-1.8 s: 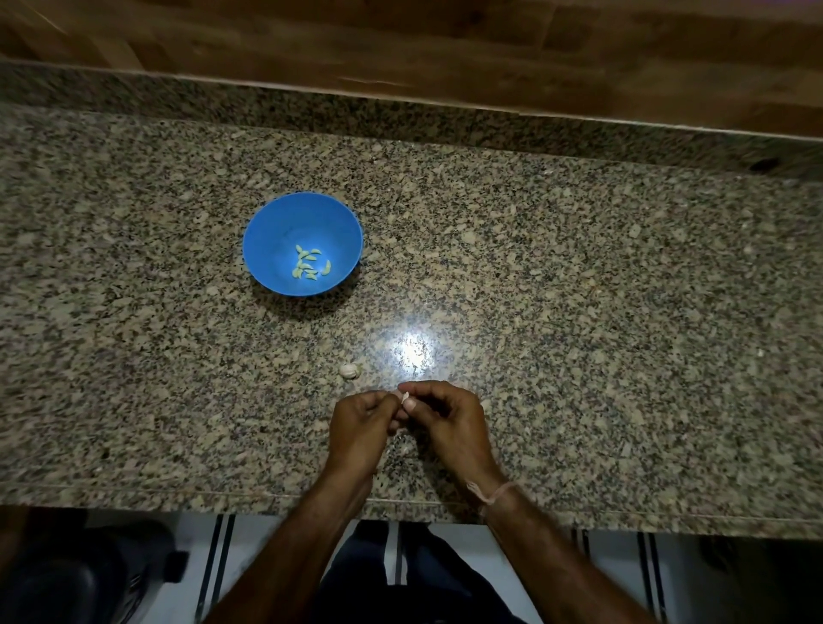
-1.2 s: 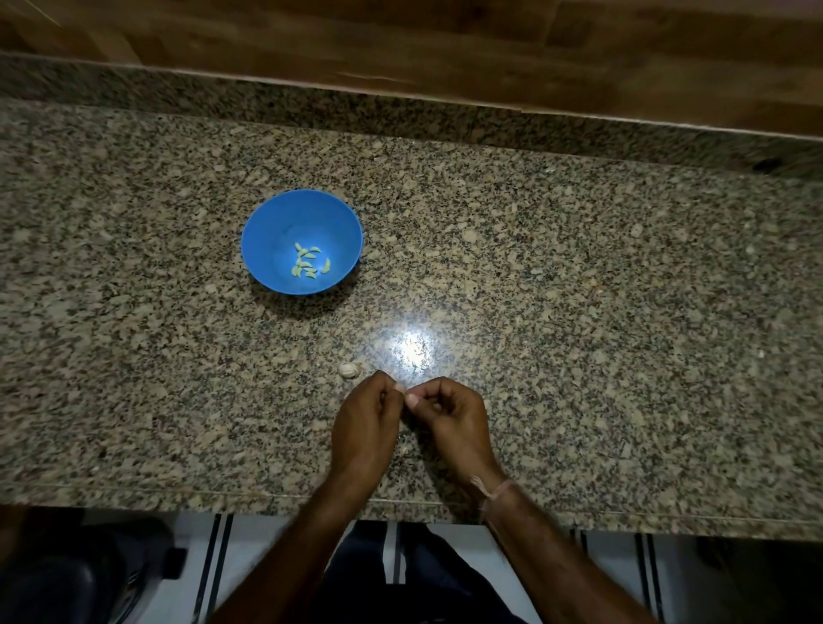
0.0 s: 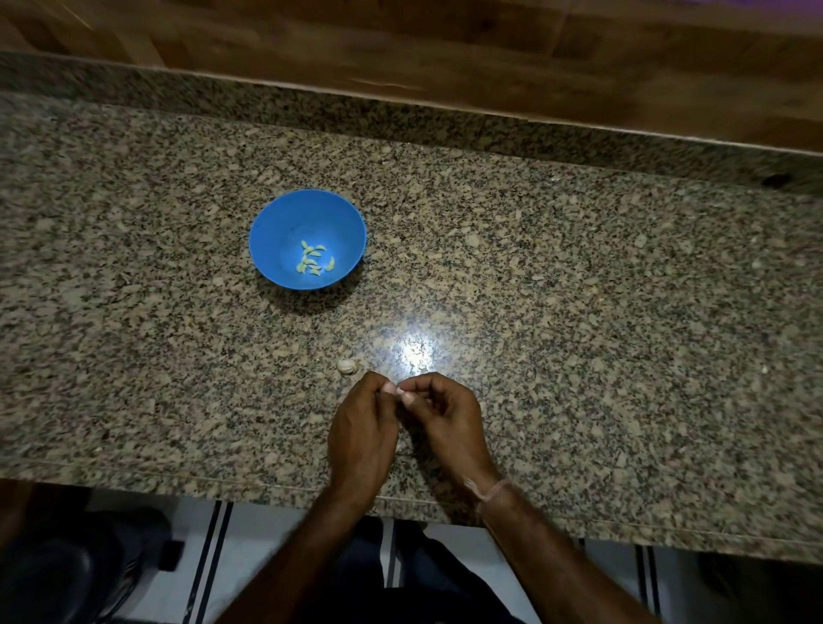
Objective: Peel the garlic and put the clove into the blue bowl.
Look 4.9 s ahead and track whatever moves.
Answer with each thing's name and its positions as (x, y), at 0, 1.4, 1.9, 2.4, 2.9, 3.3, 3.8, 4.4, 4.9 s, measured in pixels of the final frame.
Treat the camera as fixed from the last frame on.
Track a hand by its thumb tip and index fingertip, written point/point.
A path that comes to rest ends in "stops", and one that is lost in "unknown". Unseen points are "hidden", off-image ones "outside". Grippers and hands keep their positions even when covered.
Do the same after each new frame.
small garlic clove: (397, 391) (405, 396) (404, 387) (388, 381) (387, 385) (398, 393) (348, 396) (292, 399) (292, 399)
garlic skin scraps: hidden hidden hidden (403, 389) (411, 388) (401, 385) (388, 380) (388, 380) (366, 401)
left hand: (386, 383)/(393, 400) (396, 395)/(403, 389) (393, 386)/(398, 384) (384, 375)/(384, 396) (379, 390)/(386, 387) (392, 395)/(397, 390) (293, 395)/(287, 378) (384, 420)/(375, 386) (385, 394)/(394, 399)
right hand: (401, 391)/(399, 388) (408, 396)/(406, 401) (404, 390)/(406, 389) (409, 388)/(410, 389) (418, 390)/(412, 388) (401, 385)/(397, 395) (412, 418)/(407, 389) (426, 413)/(419, 382) (449, 419)/(443, 391)

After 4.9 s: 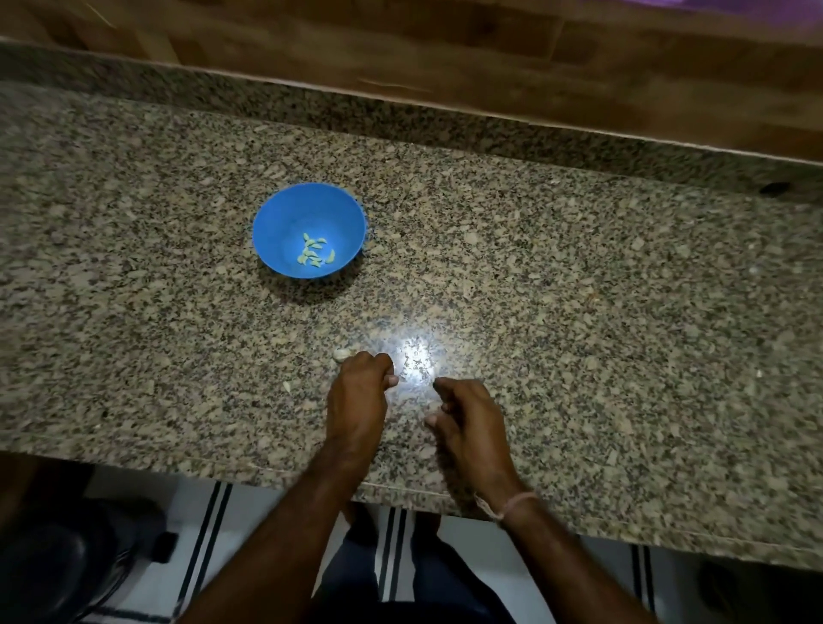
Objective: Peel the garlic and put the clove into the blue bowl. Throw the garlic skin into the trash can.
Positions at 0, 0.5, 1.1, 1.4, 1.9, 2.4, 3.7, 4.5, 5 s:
garlic skin scraps: (359, 389) (333, 410) (318, 420) (318, 421) (278, 451) outside hidden hidden hidden
left hand: (379, 384)/(387, 388) (327, 407)/(338, 411) (318, 417)/(321, 424) (318, 421)/(320, 425) (278, 447)/(279, 453) outside outside/(7, 609) outside outside
right hand: (440, 410)/(436, 382) (402, 422)/(378, 402) (391, 417)/(376, 396) (366, 425)/(353, 422) (324, 433)/(319, 445) outside (0, 597)/outside outside outside

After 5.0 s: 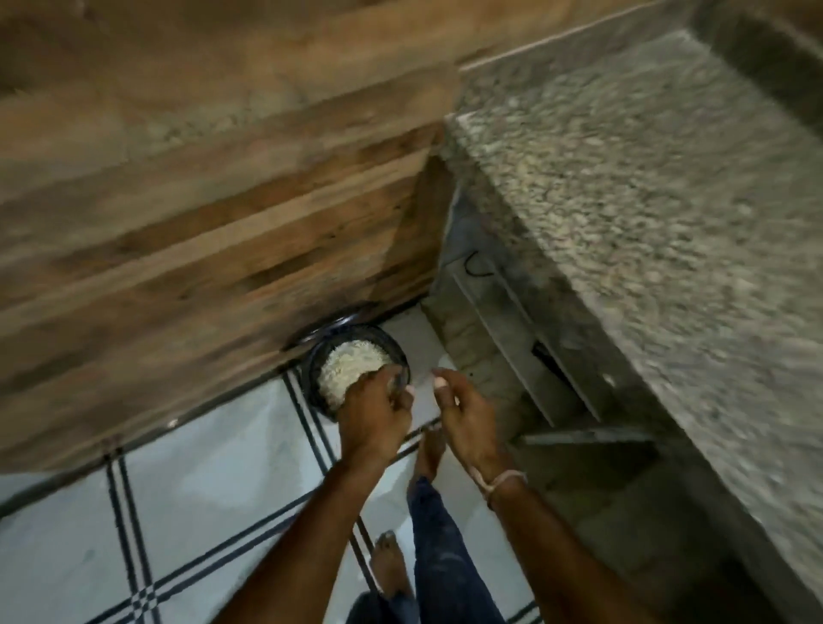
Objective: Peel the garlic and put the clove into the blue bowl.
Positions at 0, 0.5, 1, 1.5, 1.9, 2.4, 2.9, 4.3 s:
left hand: (407, 389)/(401, 372) (771, 523)/(765, 490) outside outside outside outside outside outside
right hand: (438, 382)/(429, 375) outside outside outside outside outside outside outside

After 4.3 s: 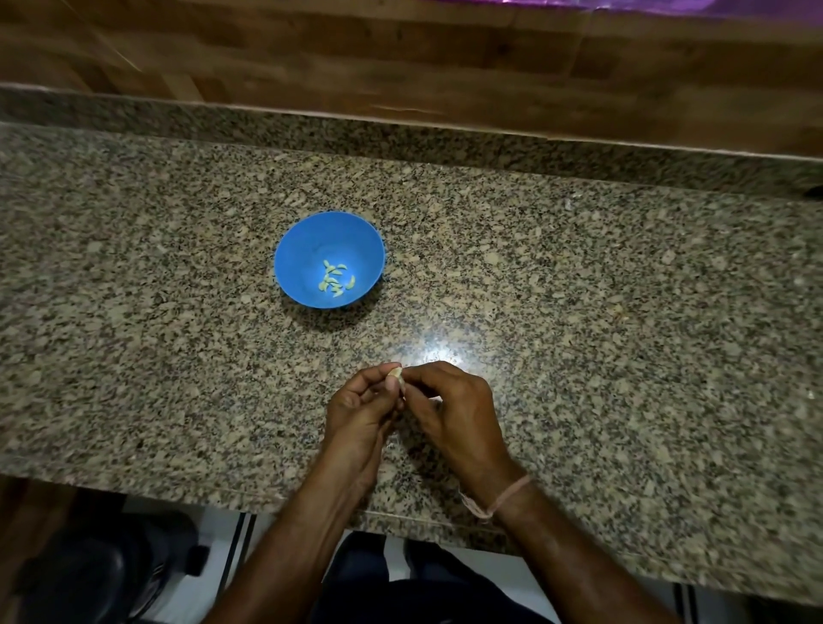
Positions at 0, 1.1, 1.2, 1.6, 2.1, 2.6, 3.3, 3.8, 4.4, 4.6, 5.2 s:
partial garlic bulb: (396, 377) (397, 395) (395, 395) (397, 397) (396, 397) (399, 400) (377, 378) stops
small garlic clove: hidden hidden hidden hidden hidden hidden hidden hidden (392, 429) (396, 422) (406, 419)
left hand: (396, 383)/(399, 368) (397, 398)/(398, 390) (394, 398)/(394, 391) (394, 401)/(397, 395) (394, 399)/(395, 394) (398, 401)/(400, 396) (377, 414)/(360, 388) (382, 430)/(367, 408) (385, 419)/(386, 441) (390, 413)/(390, 436) (401, 406)/(398, 428)
right hand: (405, 383)/(399, 373) (398, 395)/(401, 396) (397, 398)/(399, 397) (396, 400)/(399, 401) (397, 396)/(394, 401) (406, 400)/(403, 399) (426, 425)/(422, 431) (419, 414)/(418, 425) (390, 427)/(394, 436) (396, 423)/(400, 435) (408, 421)/(406, 436)

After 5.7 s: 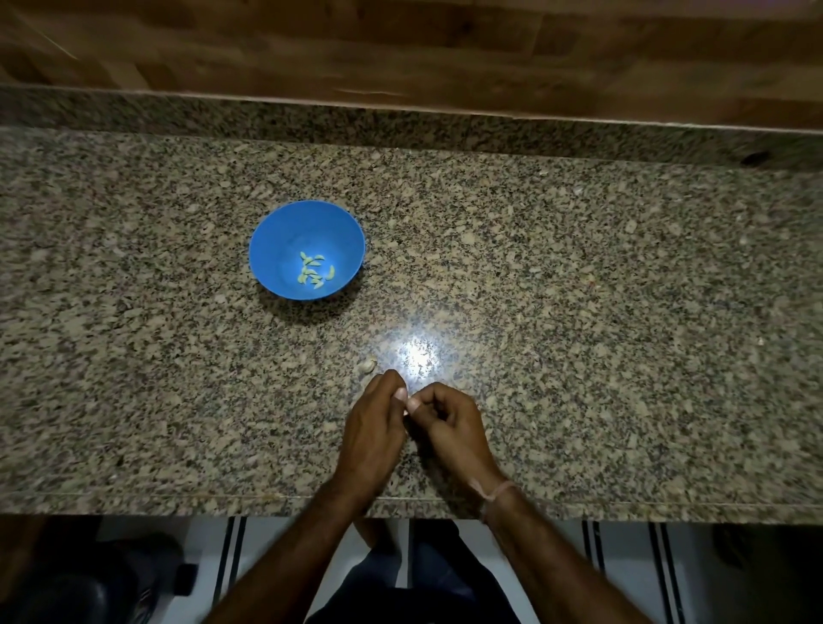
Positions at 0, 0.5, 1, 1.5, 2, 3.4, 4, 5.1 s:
small garlic clove: (408, 404) (409, 403) (411, 398) (407, 396) (409, 390) (405, 393) (408, 397) (401, 383)
right hand: (407, 396)/(408, 413) (410, 391)/(412, 407) (413, 390)/(416, 407) (414, 391)/(420, 402) (417, 383)/(418, 401) (415, 395)/(410, 400) (412, 394)/(419, 406) (424, 386)/(407, 374)

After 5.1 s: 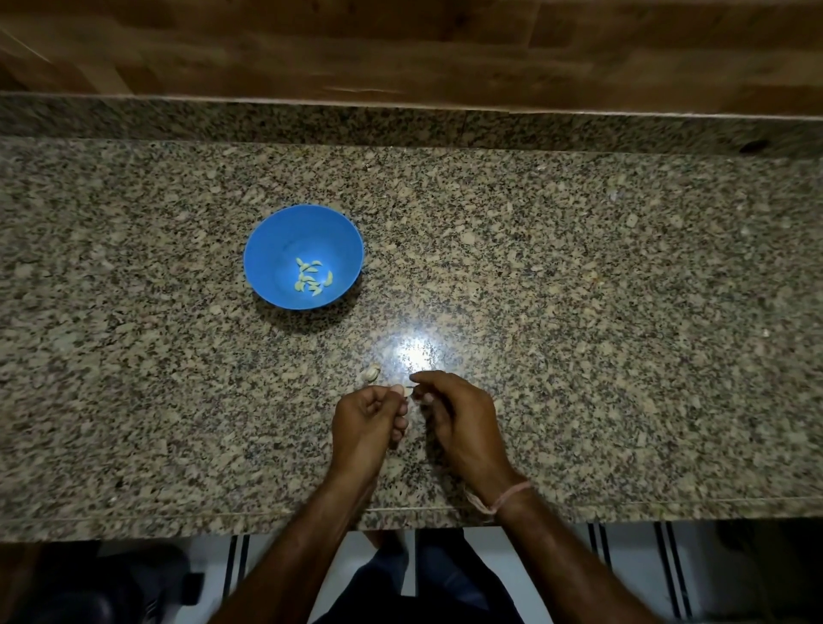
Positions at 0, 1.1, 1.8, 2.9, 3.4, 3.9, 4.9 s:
small garlic clove: (406, 391) (408, 405) (414, 396) (409, 396) (414, 398) (413, 399) (358, 391)
left hand: (399, 386)/(406, 405) (396, 397)/(402, 414) (404, 387)/(405, 408) (401, 399)/(405, 396) (403, 396)/(409, 399) (408, 391)/(417, 400) (356, 394)/(360, 390)
right hand: (430, 392)/(412, 381) (417, 399)/(420, 413) (417, 383)/(417, 409) (419, 397)/(412, 396) (421, 391)/(415, 404) (428, 401)/(421, 398) (437, 392)/(431, 369)

